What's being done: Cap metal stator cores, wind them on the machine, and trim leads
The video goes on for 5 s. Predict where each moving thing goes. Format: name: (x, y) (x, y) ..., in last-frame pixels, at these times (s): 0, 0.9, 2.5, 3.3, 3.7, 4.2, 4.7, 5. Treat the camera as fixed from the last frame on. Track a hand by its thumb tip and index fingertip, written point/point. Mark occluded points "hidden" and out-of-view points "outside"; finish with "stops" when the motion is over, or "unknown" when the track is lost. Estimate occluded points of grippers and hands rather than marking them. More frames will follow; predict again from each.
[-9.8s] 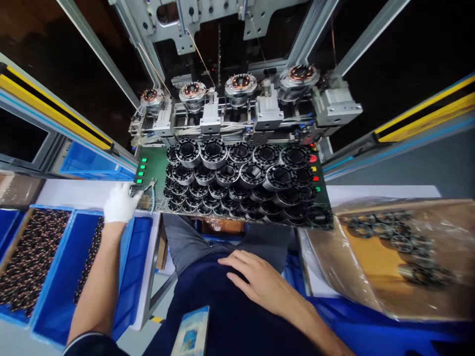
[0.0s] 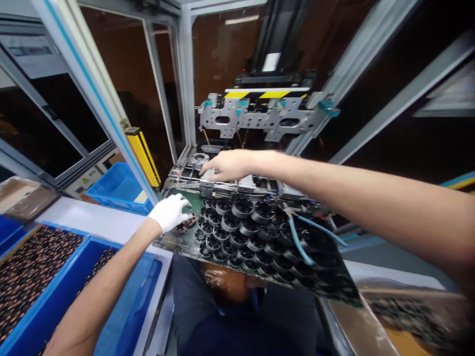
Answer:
copper-wound stator: (270, 163) (269, 163) (167, 237) (171, 229) stops
copper-wound stator: (310, 168) (307, 166) (184, 252) (185, 241) (186, 236) stops
black-capped stator core: hidden hidden hidden (244, 204) (215, 158) (213, 167) (209, 154) (210, 167)
black-capped stator core: hidden hidden hidden (267, 209) (265, 164) (256, 173) (263, 160) (256, 170)
left hand: (190, 216)/(188, 209) (282, 164)/(277, 163) (175, 235)/(169, 231) (250, 217)/(249, 195) (228, 166)/(215, 150) (221, 174)/(213, 162) (218, 160)/(206, 141) (219, 173)/(212, 161)
right hand: (208, 181)/(202, 176) (321, 172)/(324, 170) (184, 266)/(190, 264) (260, 219)/(256, 199) (253, 176)/(258, 159) (247, 184)/(251, 170) (254, 168)/(256, 154) (248, 178)/(252, 167)

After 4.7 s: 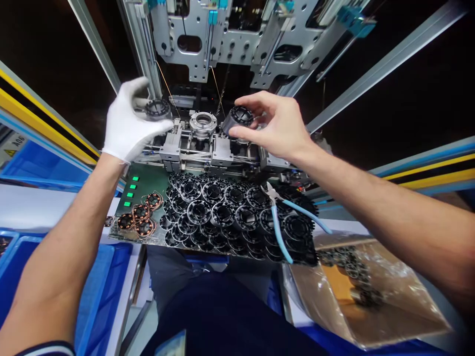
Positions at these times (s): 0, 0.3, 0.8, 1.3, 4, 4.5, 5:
black-capped stator core: (157, 111) (167, 133) (170, 192) hidden (160, 107) (160, 111) (160, 111)
black-capped stator core: (239, 119) (231, 134) (253, 190) hidden (205, 114) stops
left hand: (172, 122)/(151, 87) (180, 142)/(170, 122) (216, 224)/(157, 177) unknown
right hand: (226, 133)/(230, 109) (219, 147)/(225, 130) unknown

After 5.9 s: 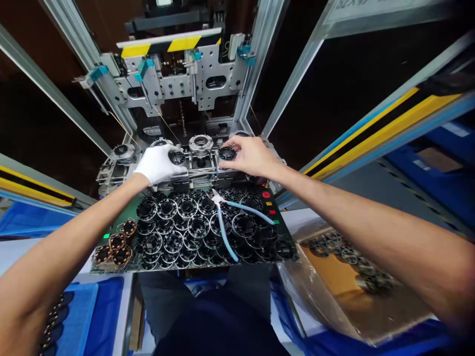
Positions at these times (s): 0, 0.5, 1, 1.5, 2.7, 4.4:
black-capped stator core: (177, 156) (172, 151) (177, 155) (200, 173) (218, 173) (206, 129)
black-capped stator core: (228, 153) (239, 145) (230, 153) (262, 161) (264, 169) (241, 134)
left hand: (185, 167)/(180, 150) (181, 160)/(178, 140) (185, 167)/(181, 151) (215, 185)/(205, 147) (232, 186)/(218, 145) (218, 145)/(207, 125)
right hand: (220, 164)/(222, 150) (230, 154)/(231, 135) (221, 163)/(225, 147) (255, 189)/(266, 146) (273, 187)/(270, 150) (238, 149)/(233, 133)

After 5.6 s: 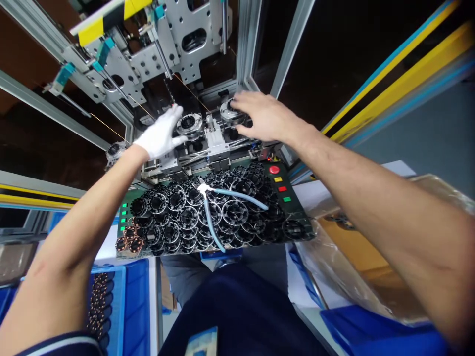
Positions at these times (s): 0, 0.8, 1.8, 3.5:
copper-wound stator: (134, 244) (134, 244) (134, 244) (207, 315)
left hand: (180, 140)/(174, 108) (113, 167)/(115, 144) (92, 193)/(75, 178) outside/(225, 325)
right hand: (235, 126)/(228, 103) (241, 133)/(226, 101) (224, 126)/(219, 99) (230, 320)/(212, 316)

